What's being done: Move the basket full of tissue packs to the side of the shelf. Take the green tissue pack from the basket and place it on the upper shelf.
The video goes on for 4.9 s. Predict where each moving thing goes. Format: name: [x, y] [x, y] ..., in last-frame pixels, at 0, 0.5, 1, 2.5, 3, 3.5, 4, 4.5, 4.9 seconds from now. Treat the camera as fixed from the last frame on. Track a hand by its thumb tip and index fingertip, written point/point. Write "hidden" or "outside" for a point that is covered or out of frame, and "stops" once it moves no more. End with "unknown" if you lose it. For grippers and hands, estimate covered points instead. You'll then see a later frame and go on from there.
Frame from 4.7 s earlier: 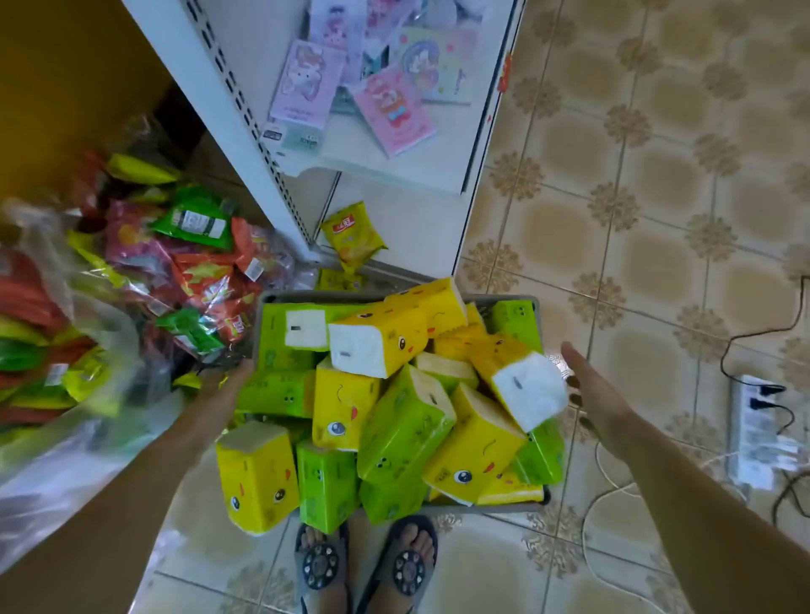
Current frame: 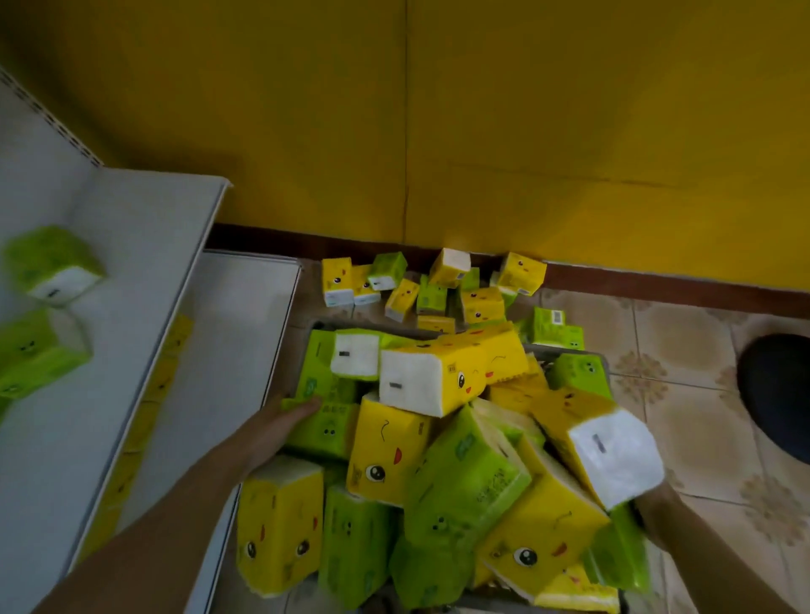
gray plastic basket: [449, 475] [420, 418] [424, 384] [417, 405] stops
green tissue pack: [466, 479] [466, 479] [466, 479] [427, 372] [311, 344] [126, 423] outside outside outside
left hand: [323, 394]/[316, 394] [331, 375]/[330, 371] [339, 341]/[336, 342] [388, 384]/[390, 390] [248, 384]/[239, 388] [28, 465]/[14, 455] outside outside outside

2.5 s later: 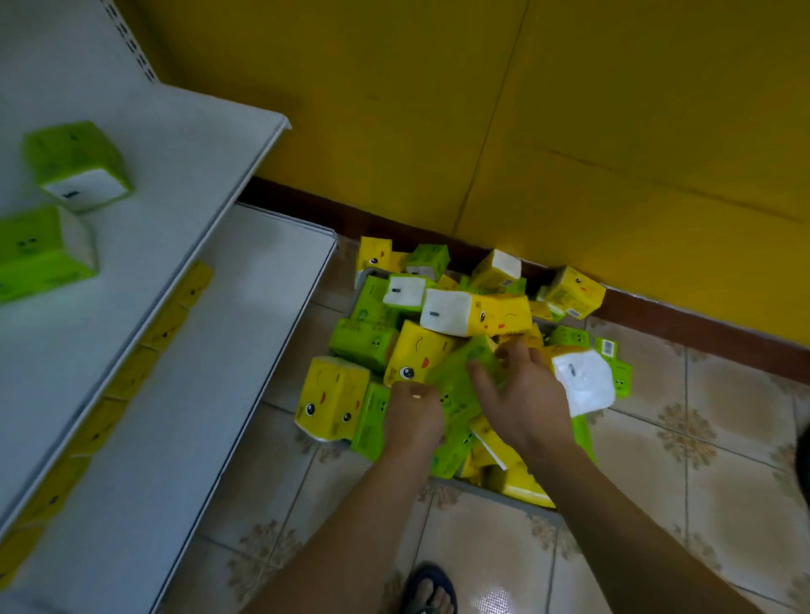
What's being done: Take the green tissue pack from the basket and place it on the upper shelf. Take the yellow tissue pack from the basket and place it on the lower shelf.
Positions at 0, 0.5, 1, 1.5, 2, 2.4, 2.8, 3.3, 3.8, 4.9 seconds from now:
green tissue pack: [462, 377] [343, 315] [108, 360] outside outside outside outside outside stops
yellow tissue pack: [332, 398] [332, 398] [332, 398] [332, 398] [332, 398] [332, 398] [332, 398] [332, 398] [340, 405] [250, 427]
left hand: [433, 378]/[432, 386] [267, 339]/[255, 343] outside outside outside outside outside outside [322, 408]/[318, 420] [243, 447]/[220, 453]
right hand: [474, 361]/[498, 357] [343, 350]/[347, 316] [52, 390]/[22, 338] outside outside outside outside outside [351, 392]/[339, 363] [272, 404]/[272, 378]

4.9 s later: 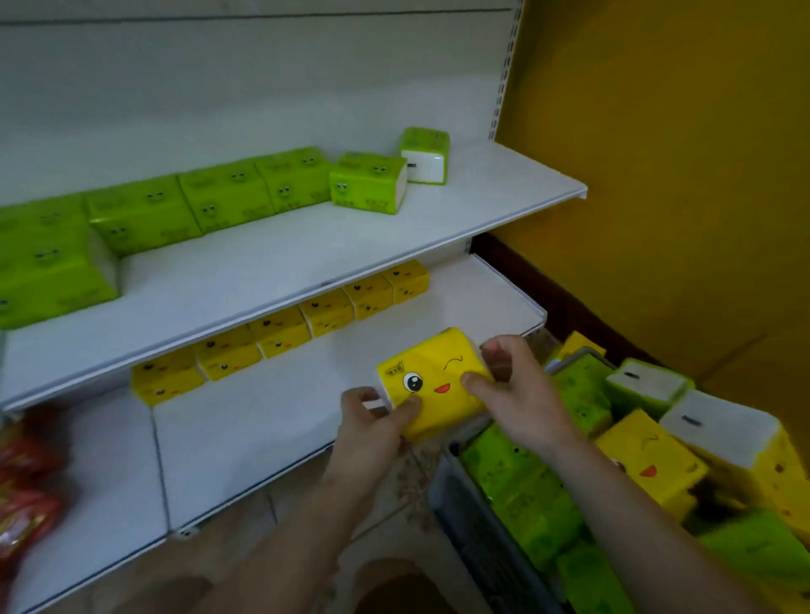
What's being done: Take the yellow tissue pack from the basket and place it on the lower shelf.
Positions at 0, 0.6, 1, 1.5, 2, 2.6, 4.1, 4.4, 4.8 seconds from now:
yellow tissue pack: [434, 380] [230, 406] [175, 415] [164, 403] stops
yellow tissue pack: [649, 458] [649, 458] [649, 458] [649, 458] [649, 458] [598, 459] [372, 368] [264, 393] [194, 438]
left hand: [415, 395]/[386, 390] [202, 415]/[196, 423] [173, 433]/[155, 423] [150, 434]/[136, 428] [323, 366]/[323, 365] [600, 409]/[590, 398] [331, 359]/[328, 347] [227, 404]/[206, 402] [184, 458]/[159, 443]
right hand: [464, 376]/[479, 352] [255, 400]/[259, 374] [193, 423]/[197, 389] [191, 409]/[189, 379] [330, 362]/[336, 336] [672, 394]/[672, 384] [377, 360]/[394, 354] [276, 376]/[277, 367] [192, 450]/[201, 424]

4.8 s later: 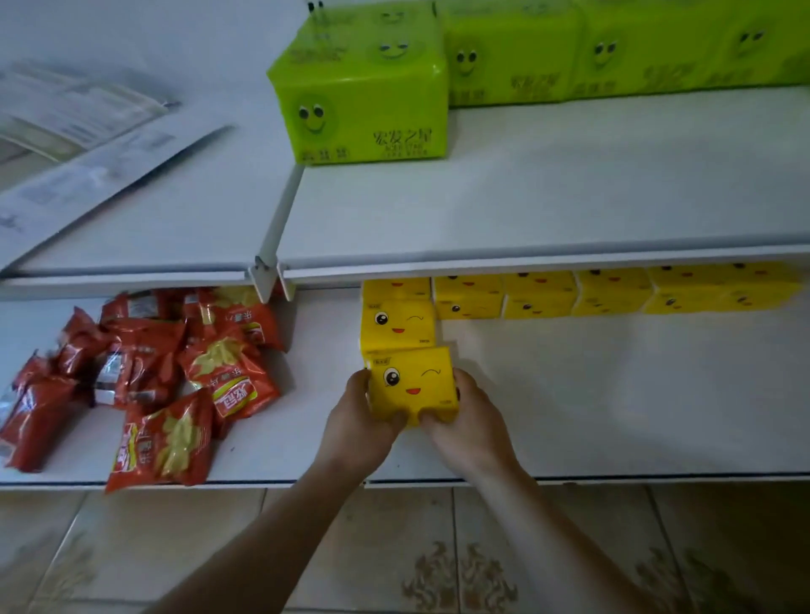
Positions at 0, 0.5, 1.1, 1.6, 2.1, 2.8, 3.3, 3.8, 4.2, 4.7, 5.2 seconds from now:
yellow tissue pack: hidden hidden hidden hidden hidden hidden hidden [562, 391] [475, 342] [466, 327] [478, 323]
left hand: [405, 411]/[384, 376] [387, 409]/[363, 360] outside unknown
right hand: [418, 406]/[431, 375] [418, 401]/[440, 369] outside unknown

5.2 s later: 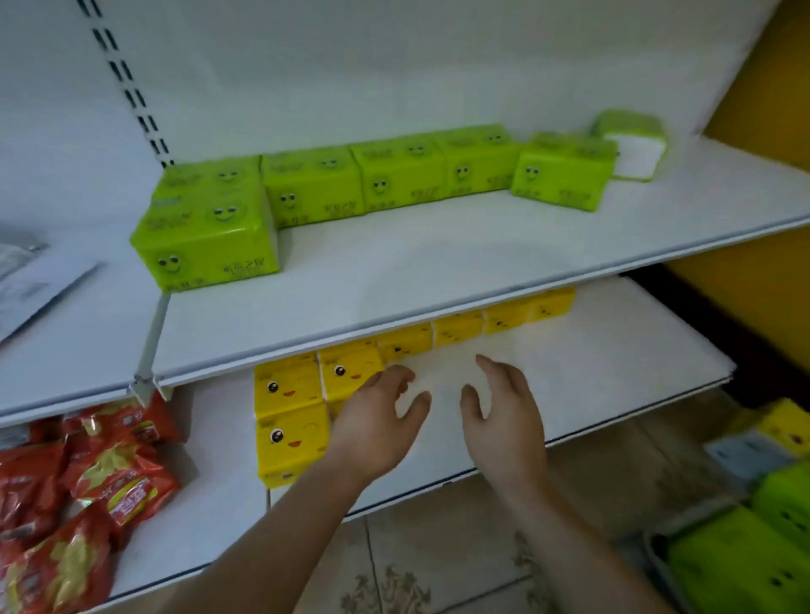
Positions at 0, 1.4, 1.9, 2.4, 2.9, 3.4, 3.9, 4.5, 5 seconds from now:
yellow tissue pack: hidden hidden hidden [668, 417] [389, 421] [368, 420] [394, 414] stops

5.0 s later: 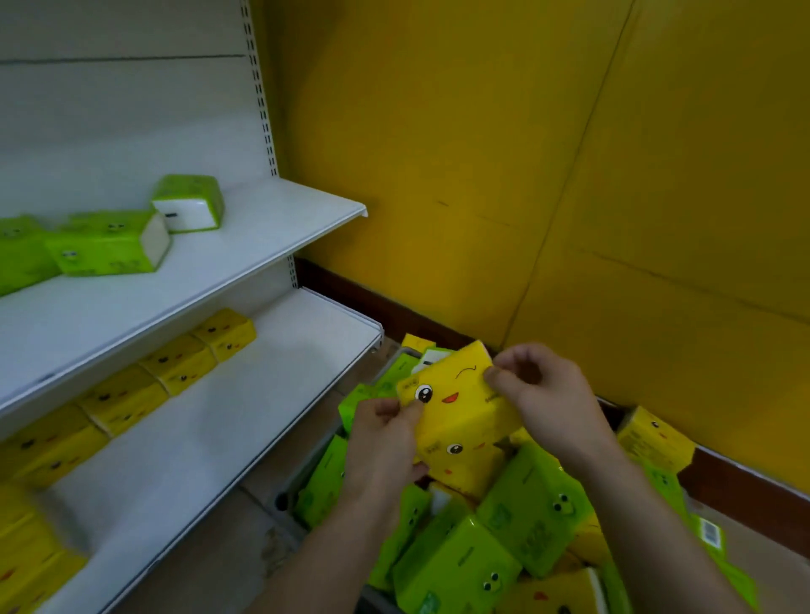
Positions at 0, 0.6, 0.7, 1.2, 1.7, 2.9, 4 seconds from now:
yellow tissue pack: [458, 403] [182, 414] [138, 431] [82, 474] [73, 470] stops
green tissue pack: [534, 504] hidden hidden hidden hidden [527, 500] [298, 339]
left hand: [417, 397]/[408, 401] [144, 412]/[139, 418] [78, 437]/[81, 444] [16, 568]/[2, 531] [26, 530]/[11, 508] [501, 470]/[487, 454] [246, 329]/[234, 343]
right hand: [487, 370]/[493, 368] [172, 402]/[181, 374] [135, 416]/[142, 393] [103, 458]/[123, 452] [104, 447]/[131, 429] [520, 456]/[528, 414] [333, 319]/[311, 280]

